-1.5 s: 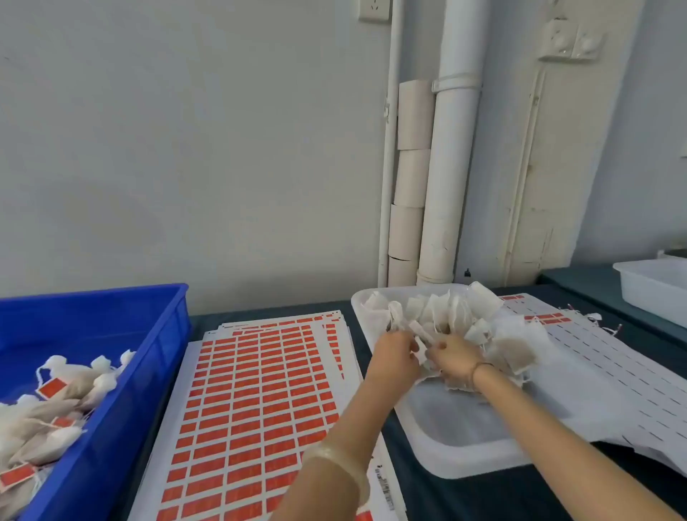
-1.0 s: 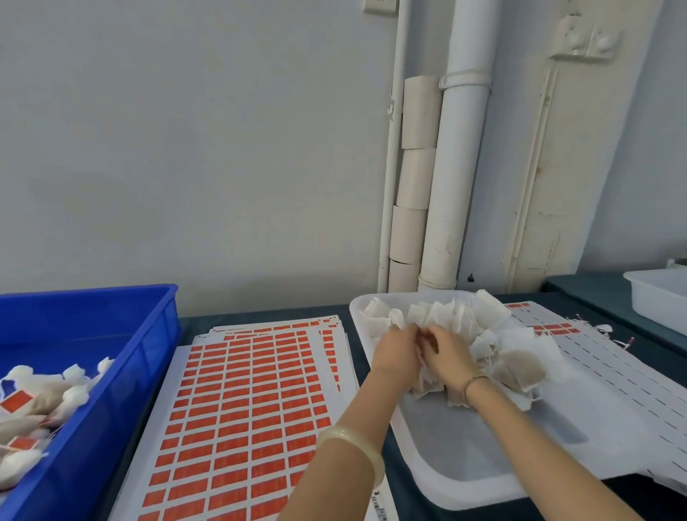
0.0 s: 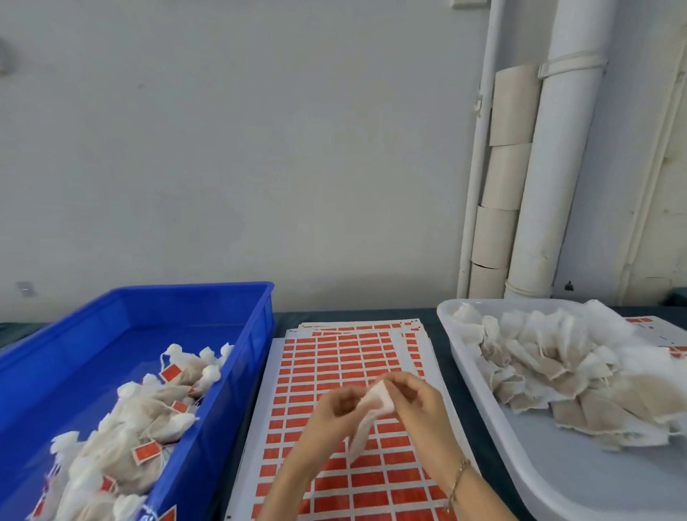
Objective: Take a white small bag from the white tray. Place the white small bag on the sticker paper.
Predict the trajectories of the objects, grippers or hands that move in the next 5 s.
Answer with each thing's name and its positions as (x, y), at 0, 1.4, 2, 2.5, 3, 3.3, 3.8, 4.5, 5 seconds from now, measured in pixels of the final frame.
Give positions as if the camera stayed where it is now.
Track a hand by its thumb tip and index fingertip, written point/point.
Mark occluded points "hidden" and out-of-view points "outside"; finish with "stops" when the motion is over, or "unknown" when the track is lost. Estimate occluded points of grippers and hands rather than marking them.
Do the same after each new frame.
small white drawstring bag: (368, 417) (363, 442) (369, 447) (360, 423) (352, 406) (366, 414) (357, 412) (375, 424) (371, 426)
left hand: (384, 401)/(384, 400) (377, 412)/(385, 427) (375, 409)/(382, 411) (366, 408)/(374, 413) (361, 405)/(359, 391) (374, 418)/(379, 412) (359, 394)/(373, 396) (380, 404)/(392, 409) (372, 407)/(376, 412)
right hand: (377, 384)/(378, 376) (387, 420)/(391, 410) (419, 397)/(421, 390) (420, 395)/(424, 396) (378, 426)/(379, 427) (374, 424)/(373, 424) (385, 415)/(385, 410) (384, 417)/(387, 407) (383, 419)/(390, 413)

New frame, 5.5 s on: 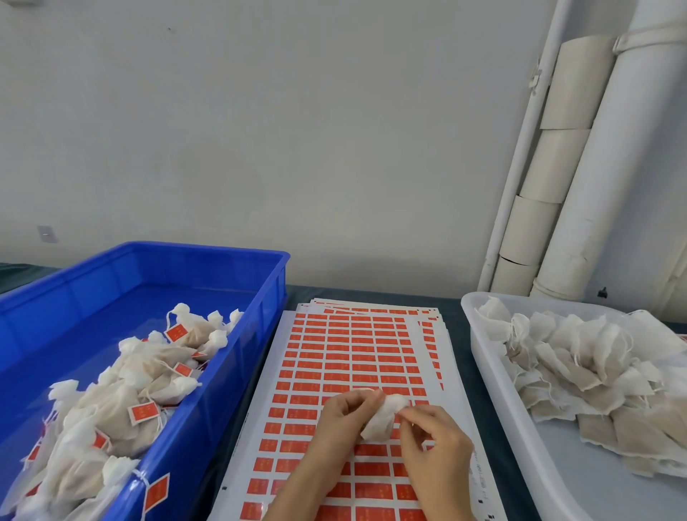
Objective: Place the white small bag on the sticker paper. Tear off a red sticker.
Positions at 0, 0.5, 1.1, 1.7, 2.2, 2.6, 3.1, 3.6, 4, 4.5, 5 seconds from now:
small white drawstring bag: (383, 419) (387, 420) (387, 420) (389, 428) (390, 417) (375, 410) (372, 409) (381, 416) (360, 470) (359, 471) (350, 455)
sheet of red stickers: (349, 387) (349, 387) (349, 387) (349, 387) (349, 387) (349, 387) (349, 387) (349, 387) (349, 387) (349, 387) (346, 415)
left hand: (385, 391)/(395, 407) (390, 395)/(389, 394) (391, 395)/(398, 400) (391, 406)/(399, 408) (415, 413)/(408, 400) (403, 402)/(403, 402) (401, 401)/(400, 406) (398, 404)/(402, 416) (382, 458)/(384, 461) (378, 456)/(382, 464) (355, 448)/(373, 431)
right hand: (392, 425)/(395, 408) (392, 432)/(398, 412) (392, 430)/(398, 408) (389, 434)/(396, 413) (383, 426)/(399, 408) (410, 406)/(420, 403) (416, 407)/(425, 401) (411, 400)/(415, 399) (439, 465)/(452, 432) (453, 468)/(451, 452) (432, 502)/(449, 422)

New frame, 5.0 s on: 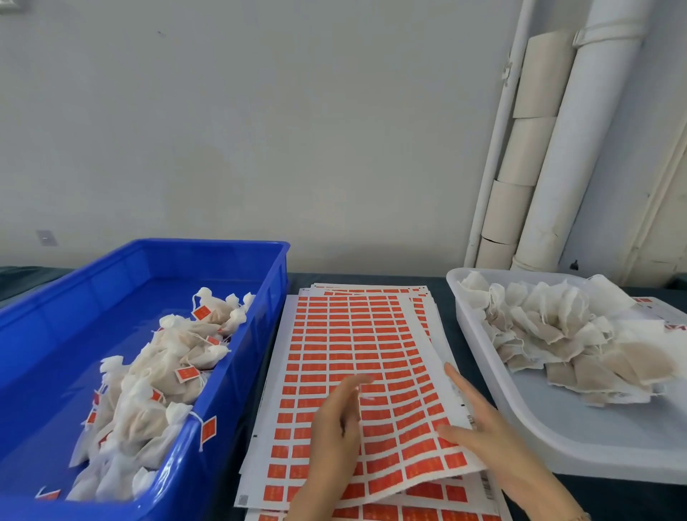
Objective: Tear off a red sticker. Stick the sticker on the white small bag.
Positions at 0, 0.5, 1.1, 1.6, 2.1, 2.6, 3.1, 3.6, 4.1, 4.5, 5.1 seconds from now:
small white drawstring bag: (357, 402) (382, 397) (369, 394) (372, 400) (375, 401) (375, 402) (373, 402) (339, 398) (354, 401) (367, 407) (371, 413)
sheet of red stickers: (352, 373) (347, 359) (344, 353) stops
red sticker: (424, 467) (424, 467) (424, 467) hidden hidden hidden (408, 411) (382, 403) (393, 401) (398, 386) (401, 410)
left hand: (361, 398)/(375, 381) (436, 436)/(424, 389) (421, 417)/(413, 388) (420, 415)/(415, 394) (415, 413)/(421, 400) (424, 420)/(422, 403) (419, 414)/(421, 409) (374, 387)/(376, 391) (390, 391)/(395, 393) (399, 388)/(400, 363) (383, 395)/(382, 385)
right hand: (424, 425)/(437, 369) (429, 395)/(438, 365) (425, 410)/(411, 405) (421, 410)/(408, 414) (419, 409)/(413, 416) (421, 411)/(415, 420) (418, 414)/(415, 419) (423, 415)/(424, 419) (412, 404)/(416, 389) (390, 399)/(396, 375) (400, 397)/(384, 413)

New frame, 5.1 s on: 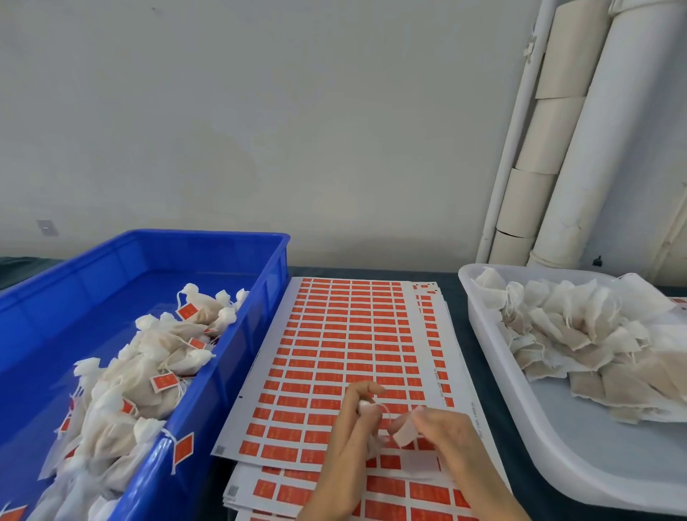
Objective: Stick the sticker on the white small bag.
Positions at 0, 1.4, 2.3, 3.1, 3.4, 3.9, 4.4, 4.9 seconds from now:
red sticker: (406, 432) (425, 401) (408, 425) (406, 421) (402, 411) (406, 414) (401, 418) (397, 415)
left hand: (385, 407)/(385, 396) (399, 411)/(405, 414) (398, 409)/(401, 416) (395, 408)/(402, 417) (390, 406)/(400, 418) (397, 406)/(410, 411) (393, 408)/(394, 435) (385, 401)/(403, 423)
right hand: (405, 412)/(387, 428) (427, 393)/(425, 392) (412, 418)/(412, 406) (411, 411)/(408, 393) (398, 419)/(406, 402) (404, 418)/(408, 412) (408, 419)/(407, 406) (402, 432)/(396, 405)

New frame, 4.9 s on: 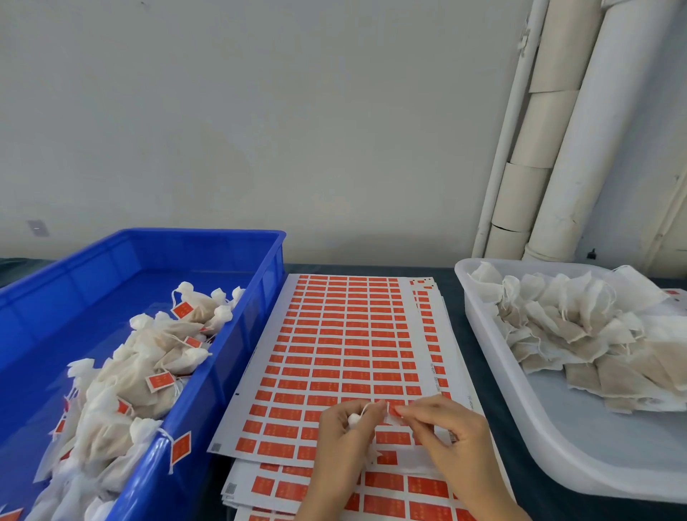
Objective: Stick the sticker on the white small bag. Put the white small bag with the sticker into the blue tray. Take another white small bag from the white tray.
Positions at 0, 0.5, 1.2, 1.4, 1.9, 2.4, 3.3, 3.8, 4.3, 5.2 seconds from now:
small white drawstring bag: (357, 423) (357, 422) (365, 427) (365, 424) (378, 423) (187, 301) (201, 314) stops
red sticker: (395, 410) (395, 411) (404, 413) (409, 406) hidden hidden (229, 332) stops
small white drawstring bag: hidden hidden hidden hidden hidden hidden hidden (636, 356) (683, 348) (539, 303)
left hand: (383, 396)/(401, 418) (385, 393)/(401, 412) (401, 408)/(406, 411) (393, 407)/(401, 396) (376, 407)/(387, 390) (188, 285)/(198, 271) (460, 308)/(473, 304) (608, 362)/(614, 356) (665, 360)/(657, 336) (526, 263)/(520, 263)
right hand: (400, 426)/(394, 400) (400, 431)/(393, 402) (399, 418)/(401, 412) (407, 409)/(409, 403) (378, 412)/(377, 393) (184, 287)/(189, 286) (460, 335)/(450, 328) (664, 360)/(646, 339) outside (551, 274)/(557, 273)

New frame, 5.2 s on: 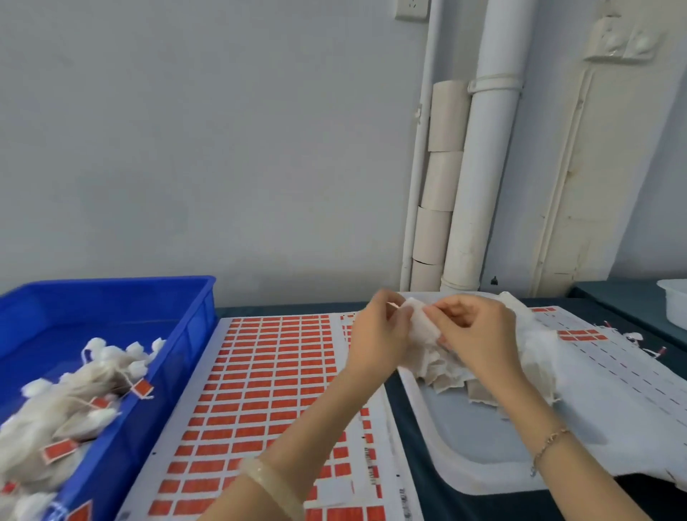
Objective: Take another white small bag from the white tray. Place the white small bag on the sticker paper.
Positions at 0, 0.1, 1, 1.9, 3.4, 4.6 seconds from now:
small white drawstring bag: (421, 333) (373, 348) (296, 427) (301, 439) (305, 426) (301, 427)
left hand: (408, 301)/(406, 300) (370, 317)/(367, 311) (280, 400)/(301, 390) (301, 410)/(303, 409) (311, 422)/(321, 431) (297, 412)/(315, 412)
right hand: (426, 309)/(429, 307) (385, 319)/(381, 316) (281, 431)/(292, 402) (315, 409)/(319, 397) (357, 392)/(359, 389) (306, 421)/(305, 411)

